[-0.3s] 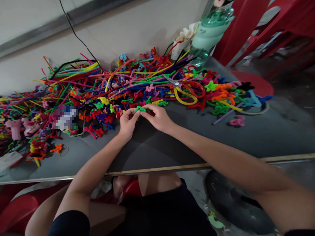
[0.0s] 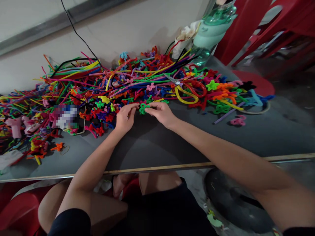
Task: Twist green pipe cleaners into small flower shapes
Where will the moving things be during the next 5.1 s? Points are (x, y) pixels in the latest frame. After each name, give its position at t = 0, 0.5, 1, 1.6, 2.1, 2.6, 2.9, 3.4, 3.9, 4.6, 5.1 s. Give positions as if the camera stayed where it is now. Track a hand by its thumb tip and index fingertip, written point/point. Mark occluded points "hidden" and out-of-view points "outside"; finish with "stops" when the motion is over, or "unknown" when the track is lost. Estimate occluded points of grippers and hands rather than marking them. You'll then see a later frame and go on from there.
green pipe cleaner flower: (143, 108) (147, 119) (147, 113) (146, 115) (142, 112) (144, 111) (143, 113) (144, 113) (143, 111) (142, 109) (140, 110)
left hand: (136, 108)/(140, 107) (143, 119)/(145, 119) (143, 113)/(143, 116) (139, 116)/(144, 113) (140, 118)/(138, 118) (141, 113)/(141, 116) (139, 114)/(139, 117) (142, 110)/(142, 116) (141, 109)/(141, 113) (140, 109)/(140, 109) (140, 109)/(139, 112)
right hand: (143, 110)/(145, 113) (147, 122)/(150, 125) (148, 115)/(148, 115) (146, 117)/(150, 118) (146, 118)/(146, 120) (143, 114)/(144, 113) (143, 115)/(143, 116) (143, 115)/(147, 116) (142, 112)/(145, 115) (143, 108)/(145, 114) (144, 110)/(144, 114)

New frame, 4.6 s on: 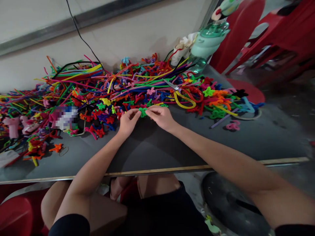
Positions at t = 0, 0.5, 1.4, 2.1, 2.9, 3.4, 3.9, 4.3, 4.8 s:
green pipe cleaner flower: (143, 112) (141, 113) (150, 136) (145, 116) (140, 110) (142, 102) (140, 103) (145, 108) (146, 109)
left hand: (141, 112)/(140, 112) (141, 111)/(140, 115) (143, 113)/(167, 142) (144, 113)/(150, 113) (139, 108)/(139, 111) (140, 100)/(140, 102) (137, 101)/(138, 103) (144, 105)/(144, 107) (145, 108)/(145, 112)
right hand: (144, 111)/(146, 117) (146, 113)/(144, 117) (150, 131)/(149, 134) (147, 112)/(145, 116) (143, 116)/(141, 116) (145, 128)/(133, 125) unknown

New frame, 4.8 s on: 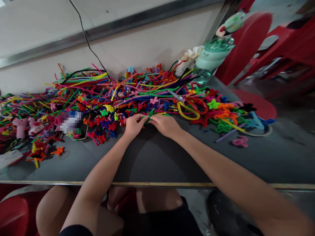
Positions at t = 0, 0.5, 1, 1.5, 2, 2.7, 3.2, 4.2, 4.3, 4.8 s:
right hand: (149, 121)/(150, 123) (148, 121)/(150, 123) (150, 121)/(150, 123) (151, 119)/(151, 112) (152, 121)/(151, 119) (155, 121)/(151, 121) (155, 118)/(152, 118) stops

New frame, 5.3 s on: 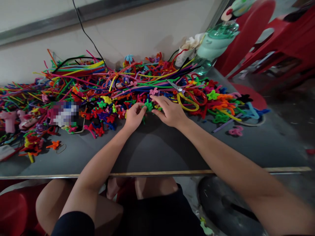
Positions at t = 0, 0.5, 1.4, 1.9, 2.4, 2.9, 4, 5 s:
left hand: (146, 107)/(146, 108) (148, 108)/(148, 109) (151, 108)/(150, 111) (150, 109)/(149, 110) (150, 109)/(149, 108) (149, 109)/(145, 117) (150, 105)/(150, 114) (148, 107)/(148, 112)
right hand: (152, 111)/(149, 100) (152, 110)/(151, 109) (152, 112)/(155, 116) (154, 110)/(151, 105) (152, 109)/(152, 112) (152, 112)/(152, 112) (154, 109)/(156, 115) (151, 111)/(150, 112)

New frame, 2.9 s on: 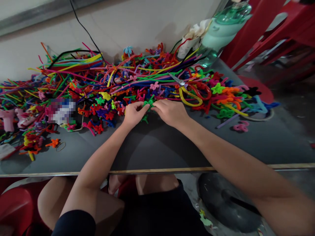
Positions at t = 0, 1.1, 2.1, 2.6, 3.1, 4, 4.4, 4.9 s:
left hand: (149, 105)/(145, 113) (150, 101)/(150, 110) (148, 102)/(148, 108) (147, 103)/(147, 103) (149, 105)/(149, 108) (149, 105)/(149, 107) (147, 103)/(148, 103) (149, 105)/(150, 107)

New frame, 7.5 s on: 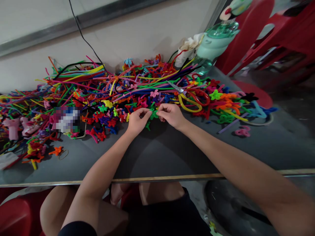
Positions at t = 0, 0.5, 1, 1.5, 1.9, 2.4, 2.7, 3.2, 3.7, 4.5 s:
green pipe cleaner flower: (154, 114) (154, 111) (153, 109) (156, 114) (151, 108) (154, 110) (155, 108) stops
left hand: (150, 111)/(151, 114) (155, 114)/(153, 113) (151, 111)/(151, 111) (156, 114)/(154, 114) (150, 108)/(149, 110) (152, 110)/(150, 111) (153, 112)/(153, 113) (155, 109)/(152, 115) (152, 107)/(151, 116) (156, 111)/(153, 111)
right hand: (156, 113)/(159, 115) (156, 112)/(160, 114) (155, 111)/(157, 115) (158, 114)/(157, 116) (153, 113)/(154, 112) (154, 110)/(157, 110) (154, 109)/(155, 109) (156, 111)/(156, 110) (155, 109)/(155, 107) (153, 110)/(155, 110)

